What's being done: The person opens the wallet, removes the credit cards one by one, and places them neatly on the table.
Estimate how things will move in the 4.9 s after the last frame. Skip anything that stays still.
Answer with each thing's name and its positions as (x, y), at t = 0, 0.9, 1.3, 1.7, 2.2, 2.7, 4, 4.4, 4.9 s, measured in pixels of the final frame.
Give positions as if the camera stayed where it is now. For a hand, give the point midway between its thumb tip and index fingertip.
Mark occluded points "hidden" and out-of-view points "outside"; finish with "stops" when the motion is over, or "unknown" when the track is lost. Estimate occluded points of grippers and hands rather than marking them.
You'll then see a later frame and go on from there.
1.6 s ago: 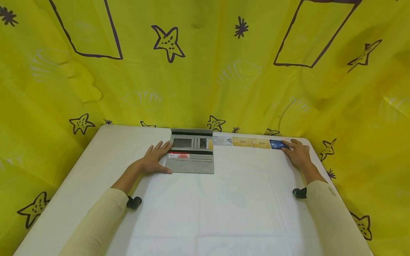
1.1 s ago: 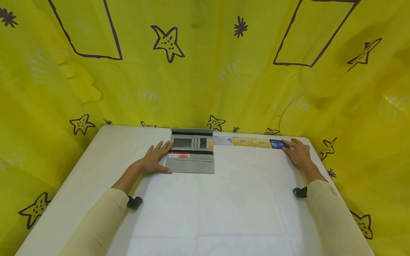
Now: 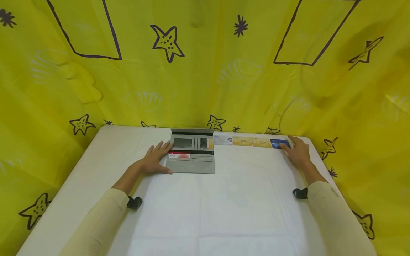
right hand: (289, 139) (272, 139) (262, 140) (254, 141) (248, 142) (240, 142) (220, 148) (213, 150) (205, 151)

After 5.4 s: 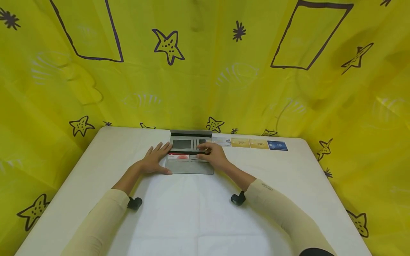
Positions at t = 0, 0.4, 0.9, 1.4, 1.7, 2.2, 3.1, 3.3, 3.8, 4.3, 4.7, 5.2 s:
right hand: (200, 152) (196, 154) (191, 155) (189, 157) (189, 157) (188, 157) (188, 156) (188, 156) (189, 154) (189, 152) (190, 149) (189, 148)

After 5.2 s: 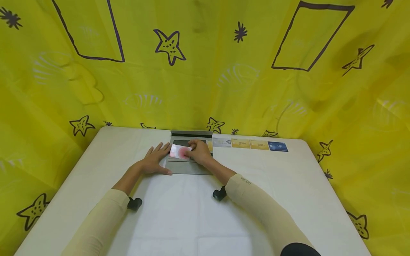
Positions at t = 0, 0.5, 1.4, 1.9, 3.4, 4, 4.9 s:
white and pink card: (181, 152) (180, 152) (182, 150) (189, 149) (206, 151) (212, 151) (221, 151)
right hand: (189, 149) (186, 153) (188, 151) (194, 150) (212, 152) (219, 153) (229, 152)

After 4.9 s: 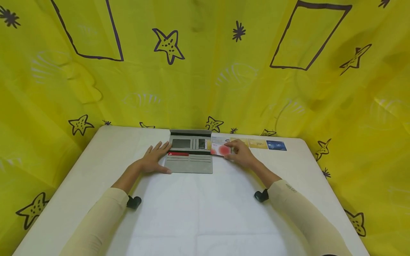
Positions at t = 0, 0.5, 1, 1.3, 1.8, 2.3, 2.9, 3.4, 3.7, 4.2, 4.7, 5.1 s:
right hand: (228, 151) (230, 153) (230, 153) (230, 153) (229, 152) (229, 152) (228, 147) (218, 149) (211, 149) (202, 150) (196, 151) (192, 153)

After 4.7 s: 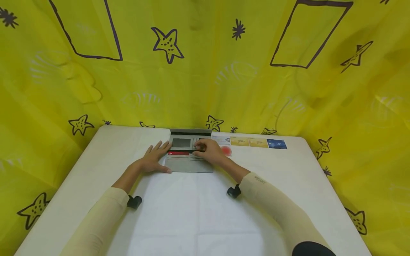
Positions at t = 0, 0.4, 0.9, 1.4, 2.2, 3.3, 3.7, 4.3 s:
right hand: (196, 151) (192, 152) (190, 154) (189, 153) (189, 152) (189, 145) (190, 142) (183, 147)

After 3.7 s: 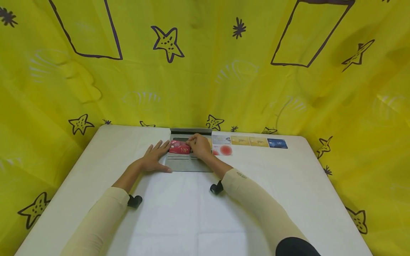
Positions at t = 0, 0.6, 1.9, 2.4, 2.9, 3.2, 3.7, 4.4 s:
red VIP card: (180, 147) (180, 147) (183, 146) (191, 147) (197, 148) (201, 148) (207, 148) (217, 146)
right hand: (190, 142) (184, 147) (188, 146) (194, 147) (202, 149) (206, 149) (211, 148) (222, 146)

